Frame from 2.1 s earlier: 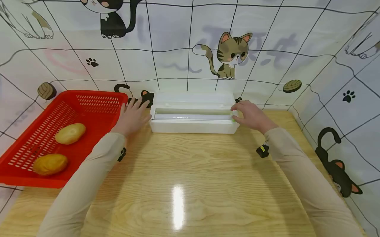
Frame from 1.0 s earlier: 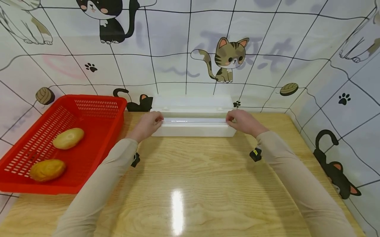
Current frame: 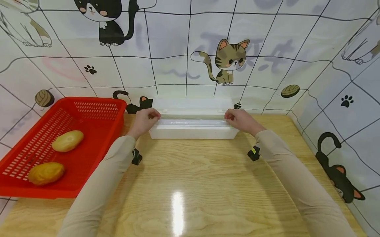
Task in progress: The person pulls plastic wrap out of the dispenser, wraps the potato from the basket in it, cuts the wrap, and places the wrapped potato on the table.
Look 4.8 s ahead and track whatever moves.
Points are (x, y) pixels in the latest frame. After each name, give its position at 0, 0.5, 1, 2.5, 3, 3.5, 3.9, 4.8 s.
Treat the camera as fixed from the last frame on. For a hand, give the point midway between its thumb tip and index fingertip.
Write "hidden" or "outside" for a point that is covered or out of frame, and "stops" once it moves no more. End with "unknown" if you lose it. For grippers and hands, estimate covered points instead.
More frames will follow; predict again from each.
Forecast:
clear plastic wrap: (192, 122) (192, 119) (193, 118) (193, 113) (193, 111) (193, 108) (194, 106) (194, 102)
left hand: (161, 117) (160, 114) (160, 112) (158, 98) (157, 93) (156, 88) (155, 84) (153, 75)
right hand: (228, 120) (230, 116) (231, 114) (233, 101) (235, 97) (236, 91) (237, 88) (240, 78)

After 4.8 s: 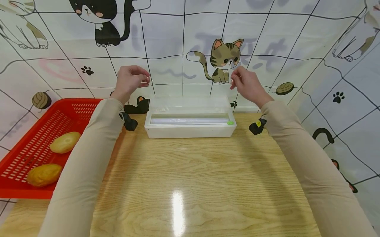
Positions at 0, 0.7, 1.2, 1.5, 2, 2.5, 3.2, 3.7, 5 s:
clear plastic wrap: (190, 101) (191, 96) (190, 94) (191, 92) (191, 89) (191, 87) (192, 83) (192, 82) (190, 114)
left hand: (150, 75) (148, 66) (146, 60) (145, 55) (144, 48) (143, 40) (140, 30) (137, 30) (132, 97)
right hand: (234, 77) (237, 68) (240, 62) (242, 58) (244, 50) (246, 43) (250, 34) (251, 33) (258, 107)

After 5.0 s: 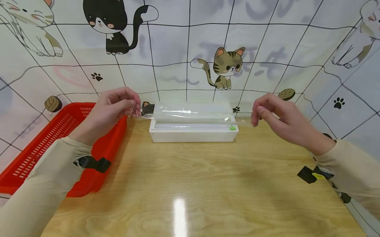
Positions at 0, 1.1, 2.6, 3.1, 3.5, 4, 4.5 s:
clear plastic wrap: (194, 117) (193, 164) (192, 168) stops
left hand: (140, 101) (153, 200) (149, 214) (152, 188) (145, 163) (127, 135) (104, 124)
right hand: (258, 111) (234, 192) (234, 202) (232, 198) (230, 198) stops

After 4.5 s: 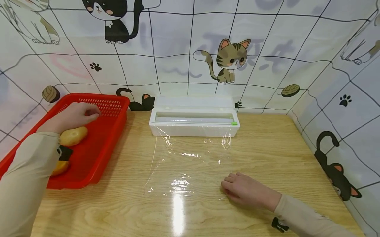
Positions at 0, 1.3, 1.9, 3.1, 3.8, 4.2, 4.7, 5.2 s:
pale yellow potato: (73, 136) (74, 136) (82, 131) (108, 111) (146, 119) (163, 136) (185, 154) (194, 163)
left hand: (102, 116) (84, 132) (92, 127) (117, 109) (152, 121) (170, 137) (193, 156) (202, 167)
right hand: (229, 193) (227, 194) (229, 193) (237, 191) (234, 188) stops

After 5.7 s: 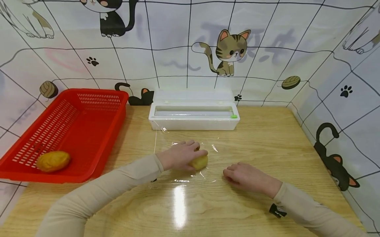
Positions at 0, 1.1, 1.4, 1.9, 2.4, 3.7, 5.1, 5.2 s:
clear plastic wrap: (191, 155) (191, 154) (191, 154) (191, 153) (192, 150) stops
left hand: (204, 163) (187, 161) (173, 177) (162, 181) (157, 176) (164, 158) (164, 163) (164, 163)
right hand: (232, 181) (233, 182) (233, 179) (233, 172) (233, 167) (230, 155) (227, 163) (227, 163)

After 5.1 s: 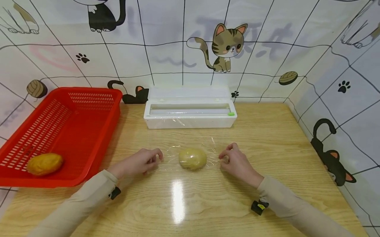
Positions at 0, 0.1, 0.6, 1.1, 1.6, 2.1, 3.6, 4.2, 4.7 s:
left hand: (161, 163) (161, 163) (160, 161) (160, 160) (160, 162) (157, 165) (186, 167) (189, 162) (188, 160)
right hand: (225, 161) (225, 162) (224, 164) (224, 164) (225, 165) (218, 155) (190, 152) (190, 150) (192, 145)

